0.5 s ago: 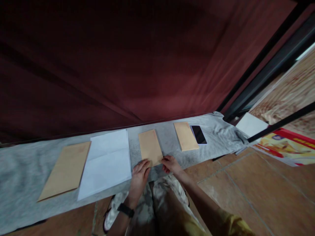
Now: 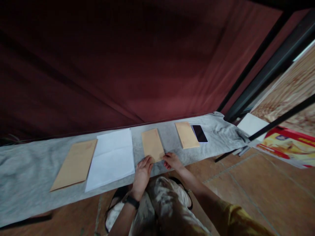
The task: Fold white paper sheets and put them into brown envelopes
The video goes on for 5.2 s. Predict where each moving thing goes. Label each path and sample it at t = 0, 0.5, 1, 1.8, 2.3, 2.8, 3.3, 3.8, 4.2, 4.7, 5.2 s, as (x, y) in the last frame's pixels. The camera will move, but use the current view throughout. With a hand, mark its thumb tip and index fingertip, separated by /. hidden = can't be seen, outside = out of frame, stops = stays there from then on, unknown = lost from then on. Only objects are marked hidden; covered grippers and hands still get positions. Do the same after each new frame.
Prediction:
brown envelope: (153, 145) (152, 144) (152, 143) (153, 143) (153, 144) (153, 144) (153, 144) (153, 143) (152, 141) (152, 142) (161, 139)
left hand: (151, 165)/(153, 159) (149, 162)/(155, 157) (157, 166)/(160, 159) (150, 163)/(155, 156) (150, 164)/(155, 157) (159, 170)/(161, 160) (158, 168)/(154, 159) (158, 162)/(159, 152) (156, 159)/(158, 151) (157, 159)/(157, 150) (163, 162)/(164, 153)
right hand: (162, 157)/(163, 161) (160, 155)/(163, 159) (165, 155)/(165, 160) (155, 166)/(155, 155) (160, 167)/(163, 155) (160, 163)/(160, 153) (160, 160)/(160, 150) (156, 154)/(156, 147) (159, 150)/(160, 144) (164, 148)/(161, 148) (170, 147)/(168, 147)

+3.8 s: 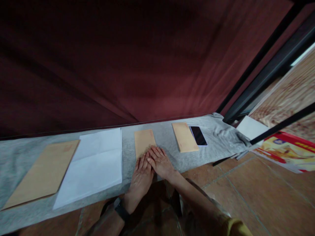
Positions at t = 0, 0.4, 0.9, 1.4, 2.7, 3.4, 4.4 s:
brown envelope: (146, 146) (145, 144) (145, 145) (155, 142) (153, 145) stops
left hand: (150, 169)/(152, 156) (148, 165)/(151, 155) (149, 164)/(150, 154) (156, 168)/(158, 157) (159, 177)/(160, 164) (156, 177)/(155, 165) (150, 177)/(148, 168)
right hand: (149, 160)/(148, 151) (153, 154)/(153, 147) (158, 152)/(155, 151) (165, 150)/(163, 151) (164, 161)/(166, 149) (168, 159)/(167, 148) (167, 159)/(168, 148)

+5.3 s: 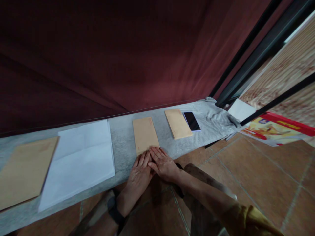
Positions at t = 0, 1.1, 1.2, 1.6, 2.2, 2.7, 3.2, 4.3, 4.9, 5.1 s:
brown envelope: (146, 136) (145, 136) (145, 136) (145, 136) (145, 135) (145, 133) (145, 127) (142, 126) (157, 121) (174, 118)
left hand: (150, 167)/(152, 156) (150, 166)/(148, 154) (150, 166)/(149, 154) (150, 165)/(146, 156) (149, 165)/(146, 156) (147, 160)/(145, 151) (141, 152)/(139, 149) (151, 151)/(147, 146) (152, 149)/(149, 148) (153, 150)/(150, 149)
right hand: (149, 164)/(149, 151) (157, 163)/(159, 150) (158, 162)/(158, 150) (161, 158)/(158, 150) (160, 147)/(158, 147) (155, 146)/(157, 146) (158, 140)/(162, 140) (157, 144)/(156, 142) (170, 135)/(170, 134) (182, 130)/(184, 129)

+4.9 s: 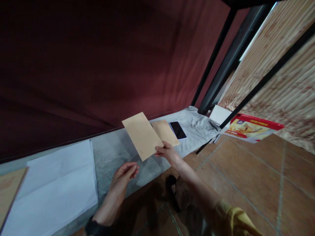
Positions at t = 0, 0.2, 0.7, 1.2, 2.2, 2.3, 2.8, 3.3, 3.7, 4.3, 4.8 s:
brown envelope: (143, 136) (159, 130) (165, 133) stops
white paper sheet: (55, 190) (55, 190) (55, 190) (55, 190) (55, 190) (55, 190) (55, 190) (51, 194) (47, 196) (49, 195) (54, 195)
left hand: (138, 165)/(136, 165) (139, 166)/(137, 166) (140, 166)/(139, 166) (141, 167)/(140, 168) (140, 171)/(140, 170) (128, 172)/(130, 165) (96, 184)/(79, 179) (90, 195)/(80, 184) (85, 199)/(83, 188) (77, 198)/(79, 191) (79, 196)/(81, 187)
right hand: (156, 148)/(157, 147) (167, 141)/(170, 139) (172, 141)/(176, 139) (174, 142)/(178, 137) (169, 150)/(170, 154) (159, 155)/(161, 158) (116, 177)/(116, 177) (99, 178)/(97, 176) (85, 179)/(85, 178) (81, 171)/(82, 171) (79, 157)/(81, 158)

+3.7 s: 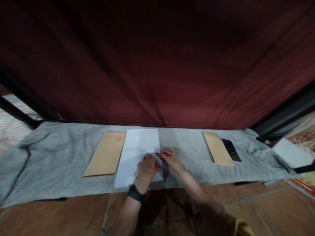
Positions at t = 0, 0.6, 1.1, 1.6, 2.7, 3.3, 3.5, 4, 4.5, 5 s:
white paper sheet: (141, 154) (140, 155) (140, 156) (150, 142) (187, 151) (187, 155) stops
left hand: (157, 168)/(154, 160) (153, 165)/(153, 161) (154, 164)/(153, 158) (145, 144)/(142, 137) (176, 162)/(175, 153) (173, 167)/(173, 156) (178, 160)/(177, 153) (187, 164)/(182, 152) (193, 154)/(189, 144) (183, 141)/(176, 134)
right hand: (161, 155)/(159, 154) (157, 148)/(157, 148) (155, 137)/(155, 138) (165, 131)/(165, 131) (202, 157)/(203, 158) (203, 153)/(197, 149) (186, 159)/(183, 150) (188, 158)/(185, 149) (191, 156)/(190, 148) (191, 157)/(190, 148)

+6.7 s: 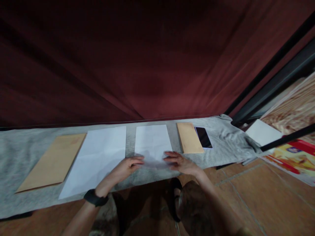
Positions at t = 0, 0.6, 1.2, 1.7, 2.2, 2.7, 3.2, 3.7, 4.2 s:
left hand: (140, 165)/(145, 165) (139, 158)/(138, 163) (137, 151)/(134, 157) (137, 151)/(134, 154) (135, 149)/(133, 154) (135, 147)/(133, 152) (135, 151)/(133, 155) (135, 149)/(134, 153) (135, 148)/(133, 150)
right hand: (169, 170)/(163, 161) (168, 157)/(166, 158) (167, 147)/(168, 149) (166, 144)/(166, 147) (166, 140)/(165, 145) (166, 142)/(166, 146) (167, 144)/(166, 148) (167, 144)/(168, 147) (167, 143)/(170, 144)

